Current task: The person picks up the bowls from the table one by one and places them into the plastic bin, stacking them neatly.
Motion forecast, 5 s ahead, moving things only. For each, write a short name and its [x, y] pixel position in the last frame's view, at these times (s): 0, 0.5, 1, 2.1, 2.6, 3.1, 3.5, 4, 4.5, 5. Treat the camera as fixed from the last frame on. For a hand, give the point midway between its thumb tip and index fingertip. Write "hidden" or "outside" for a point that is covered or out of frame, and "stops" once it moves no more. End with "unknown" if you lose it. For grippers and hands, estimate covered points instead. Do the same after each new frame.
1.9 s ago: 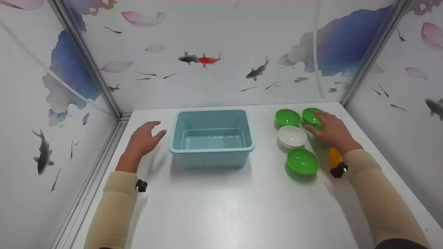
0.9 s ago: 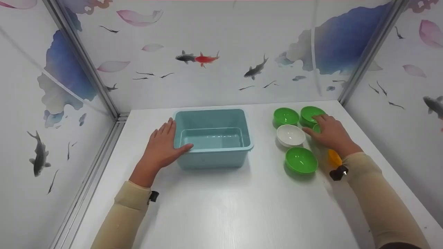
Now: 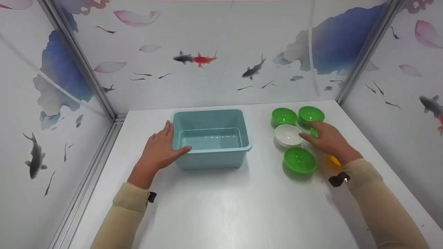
green plastic bowl: [299, 161] [299, 161] [299, 161] [298, 160] [298, 160] [298, 159] [299, 155] [296, 145] [280, 134] [257, 128]
right hand: [305, 129] [302, 143] [302, 153] [300, 160] [299, 159] [298, 159] [300, 155] [296, 146] [280, 134] [257, 129]

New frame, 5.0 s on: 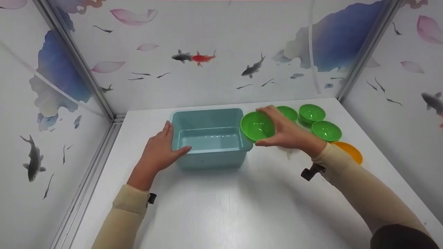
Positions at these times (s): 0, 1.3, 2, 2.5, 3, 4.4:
green plastic bowl: [258, 127] [213, 112] [201, 102] [193, 111] [189, 118] [188, 129]
right hand: [258, 129] [217, 115] [205, 104] [197, 113] [193, 120] [191, 130]

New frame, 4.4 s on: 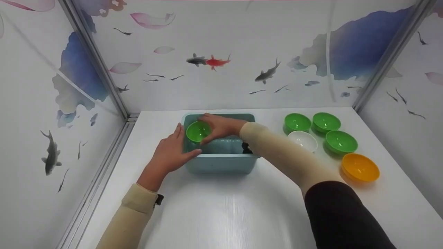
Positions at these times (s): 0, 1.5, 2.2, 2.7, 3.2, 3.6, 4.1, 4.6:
green plastic bowl: [199, 132] [199, 140] [200, 144] stops
right hand: [202, 133] [203, 144] [204, 147] [204, 147] [205, 142] [212, 128] [240, 120] [280, 125]

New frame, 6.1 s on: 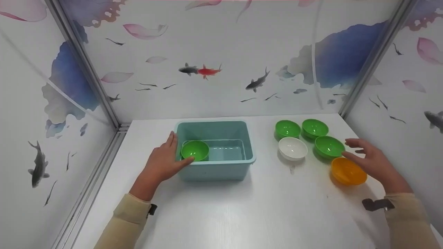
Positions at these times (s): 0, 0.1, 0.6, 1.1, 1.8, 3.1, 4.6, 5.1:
orange plastic bowl: [348, 172] [348, 172] [348, 172] [348, 172] [347, 170] [348, 166] [322, 144] [309, 138]
right hand: [344, 149] [346, 151] [349, 161] [352, 168] [350, 170] [342, 168] [319, 145] [307, 138]

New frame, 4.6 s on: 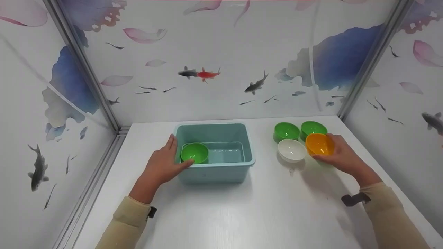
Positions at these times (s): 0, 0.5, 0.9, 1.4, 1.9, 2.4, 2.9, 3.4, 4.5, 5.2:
orange plastic bowl: [320, 145] [308, 139] [295, 136] [279, 130] [265, 128] [250, 126] [236, 126] [225, 124] [204, 125] [198, 127]
right hand: [318, 147] [305, 140] [296, 136] [280, 131] [266, 129] [252, 128] [238, 128] [227, 126] [208, 127] [202, 129]

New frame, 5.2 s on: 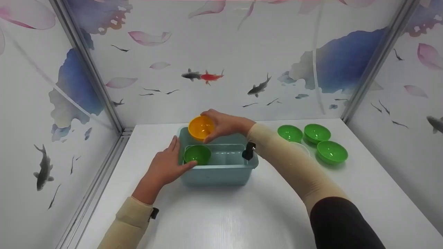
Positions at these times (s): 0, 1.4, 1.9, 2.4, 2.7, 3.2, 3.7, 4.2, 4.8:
orange plastic bowl: [201, 129] [194, 143] [194, 148] [194, 151] [194, 151] stops
right hand: [205, 130] [196, 147] [196, 151] [196, 154] [197, 155] [199, 157] [200, 157] [203, 154] [218, 138]

